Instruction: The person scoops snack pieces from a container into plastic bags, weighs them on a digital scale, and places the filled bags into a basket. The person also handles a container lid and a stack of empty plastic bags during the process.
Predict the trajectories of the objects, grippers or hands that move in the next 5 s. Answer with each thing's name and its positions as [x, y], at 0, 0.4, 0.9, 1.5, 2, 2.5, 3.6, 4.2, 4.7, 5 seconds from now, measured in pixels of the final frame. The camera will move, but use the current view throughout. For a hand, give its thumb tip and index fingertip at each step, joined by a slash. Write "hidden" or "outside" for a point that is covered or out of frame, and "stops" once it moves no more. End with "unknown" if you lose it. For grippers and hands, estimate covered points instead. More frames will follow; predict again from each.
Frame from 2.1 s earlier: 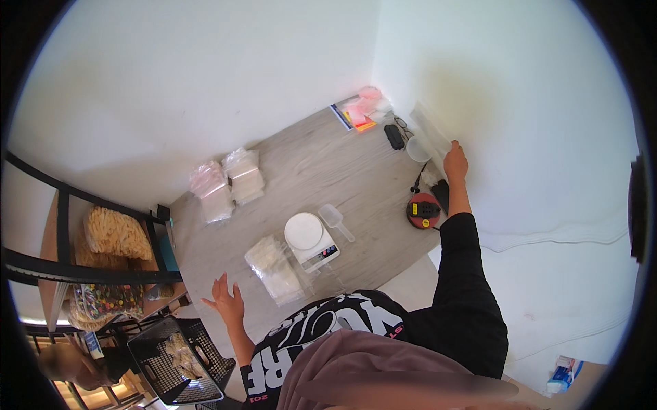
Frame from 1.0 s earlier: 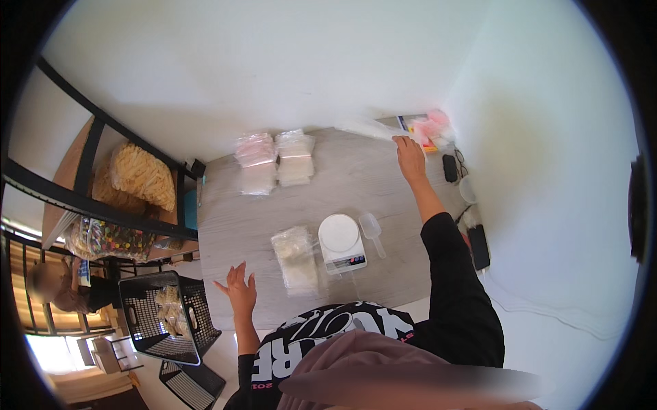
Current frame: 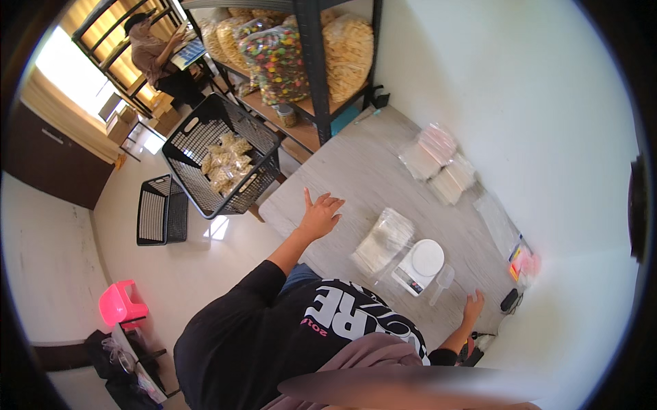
left hand: [338, 216]/[342, 202] [296, 200]/[298, 185] [238, 180]/[238, 168] [226, 178]/[226, 170] [253, 171]/[257, 159] [245, 184]/[248, 173] [199, 221]/[198, 206] [196, 184]/[194, 183] [205, 186]/[202, 181] [203, 191]/[200, 185]
right hand: [469, 295]/[478, 289] [462, 312]/[470, 309] [359, 214]/[365, 201] [326, 228]/[337, 212] [313, 249]/[322, 240] [311, 268]/[321, 262] [276, 312]/[288, 307] [253, 237]/[262, 228] [266, 204]/[276, 193] [267, 181]/[289, 172]

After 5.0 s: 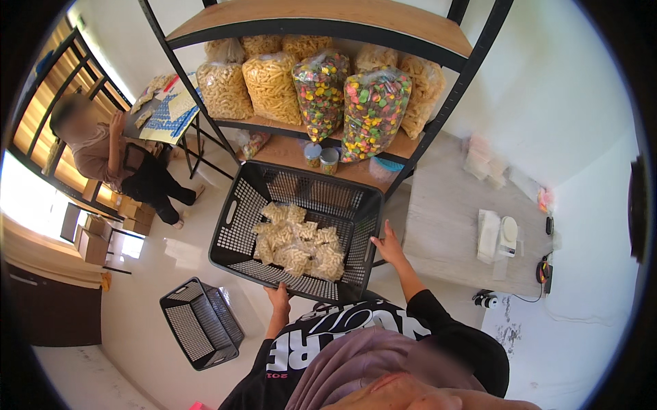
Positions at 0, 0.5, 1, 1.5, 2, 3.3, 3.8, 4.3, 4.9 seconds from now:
black basket with snack packets: [298, 234] [296, 234] [293, 235] [280, 237] [265, 238] [268, 241] [267, 243] [268, 237] [289, 230]
clear round snack container: [384, 172] [384, 172] [384, 172] [384, 172] [384, 172] hidden [363, 187] [368, 205] [446, 226]
round blue lid: [387, 164] [387, 164] [387, 164] [387, 164] [387, 164] hidden [379, 176] [377, 186] [467, 215]
left hand: [284, 283]/[270, 277] [281, 286]/[268, 280] [284, 282]/[270, 276] [271, 277]/[260, 271] [247, 278]/[238, 273] [244, 293]/[233, 289] [244, 291]/[235, 288] [249, 285]/[236, 277] [270, 271]/[248, 262]
right hand: [374, 238]/[389, 220] [368, 242]/[383, 220] [367, 236]/[382, 219] [354, 235]/[369, 217] [329, 241]/[343, 224] [391, 178]/[388, 179] [380, 182]/[377, 185] [400, 200]/[395, 207] [483, 236]/[476, 240]

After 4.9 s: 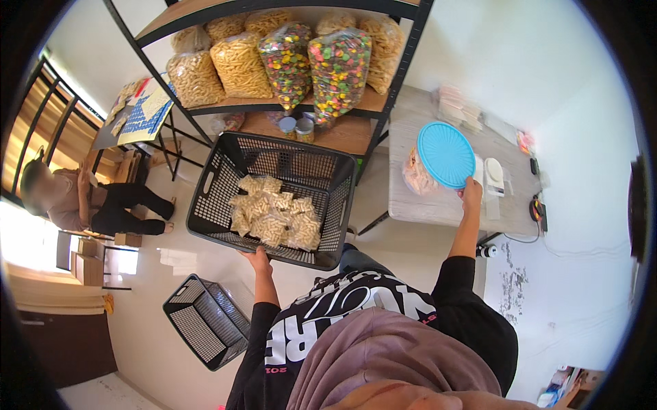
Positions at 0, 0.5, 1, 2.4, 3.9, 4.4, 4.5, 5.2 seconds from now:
black basket with snack packets: [273, 202] [269, 205] [272, 205] [286, 189] [316, 189] stops
clear round snack container: [427, 170] [438, 170] [437, 174] [437, 174] [468, 164] [473, 158] [473, 157] [470, 154]
round blue lid: [446, 155] [454, 157] [453, 161] [453, 159] [478, 155] [485, 148] [484, 147] [478, 146]
left hand: [262, 248]/[239, 244] [252, 247]/[234, 242] [253, 241]/[241, 241] [283, 232]/[263, 236] [418, 174]/[408, 162] [414, 161]/[405, 153] [412, 158]/[404, 150] [418, 172]/[407, 162]
right hand: [466, 175]/[460, 180] [472, 176]/[473, 176] [475, 176]/[480, 173] [475, 175]/[479, 174] [450, 150]/[449, 141] [468, 191]/[464, 177] [465, 191]/[462, 177] [457, 142]/[457, 137]

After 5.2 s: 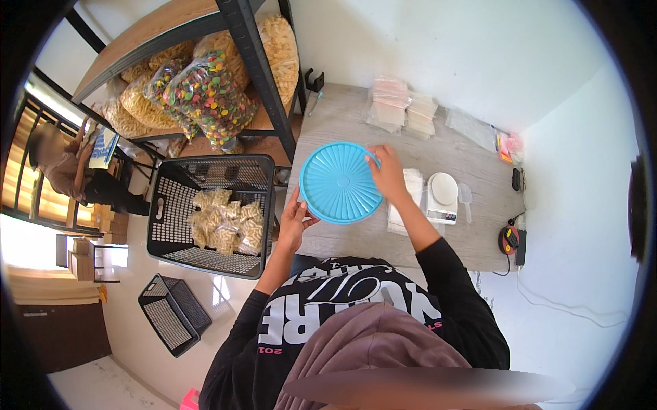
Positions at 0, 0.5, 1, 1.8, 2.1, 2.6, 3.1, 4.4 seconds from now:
clear round snack container: [341, 190] [339, 188] [339, 188] [341, 188] [328, 190] [344, 193] [342, 202] [348, 203]
round blue lid: [342, 182] [342, 182] [343, 185] [347, 185] [352, 176] [406, 120] [348, 141] [359, 145]
right hand: [366, 161]/[367, 153] [336, 143]/[346, 142] [331, 138]/[347, 144] [335, 136]/[342, 143] [349, 116]/[355, 126] [446, 108]/[429, 110] [365, 129]/[373, 131] [410, 226]/[410, 222]

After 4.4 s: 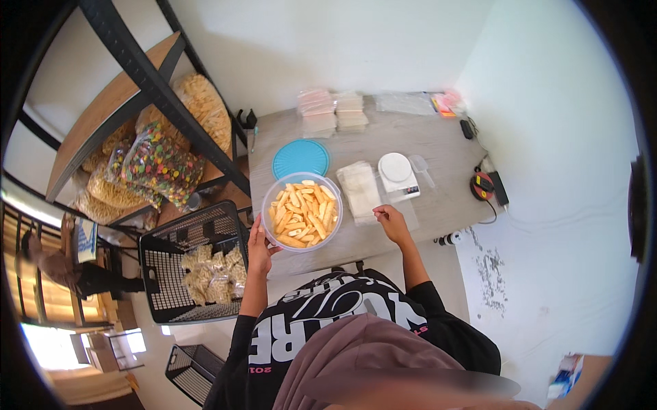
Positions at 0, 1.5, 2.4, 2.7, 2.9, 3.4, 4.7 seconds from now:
single clear plastic bag: [407, 215] [339, 149] [361, 184] [374, 210] [335, 191] [302, 195] hidden
left hand: [262, 226]/[263, 216] [256, 256]/[251, 249] [359, 225]/[364, 193] [361, 219]/[369, 203] [334, 201]/[335, 192] [303, 209]/[306, 203] [355, 196]/[333, 191]
right hand: [377, 214]/[376, 211] [362, 156]/[362, 149] [381, 185]/[373, 175] [392, 197]/[385, 191] [403, 213]/[407, 203] [405, 227]/[416, 212] [373, 203]/[376, 193]

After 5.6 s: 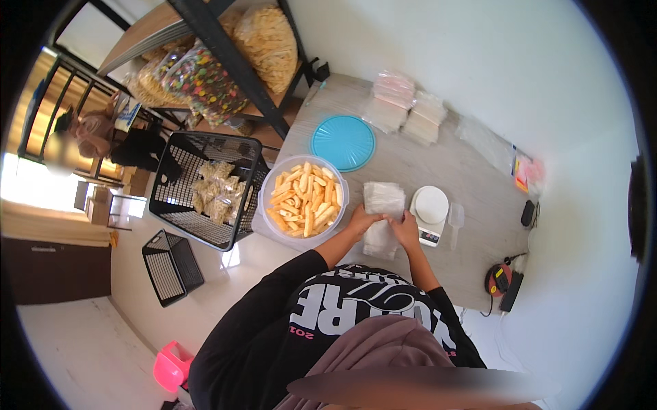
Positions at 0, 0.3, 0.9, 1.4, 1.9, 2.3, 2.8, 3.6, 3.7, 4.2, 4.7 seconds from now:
stack of clear plastic bags: [382, 217] [393, 212] [379, 193] [357, 199] [277, 193] [271, 218] [308, 280] [378, 280] [383, 266] [386, 242] [396, 249]
thin rubber band: hidden hidden hidden [395, 254] [322, 253] [373, 259] [359, 270] [412, 235] [430, 225] [424, 241] [434, 226]
left hand: [386, 216]/[378, 205] [396, 212]/[395, 197] [377, 191]/[380, 175] [358, 199]/[356, 180] [273, 195]/[273, 175] [278, 232]/[276, 203] [306, 286]/[321, 257] [374, 274]/[385, 256] [379, 264]/[388, 245] [380, 242]/[386, 222] [392, 252]/[398, 229]
right hand: [388, 219]/[403, 213] [412, 219]/[423, 203] [413, 240]/[416, 234] [391, 242]/[393, 237] [344, 263]/[346, 263] [367, 260]/[367, 259] [371, 281]/[366, 247] [435, 232]/[394, 235] [452, 225]/[417, 220] [424, 240]/[418, 242] [437, 223]/[427, 222]

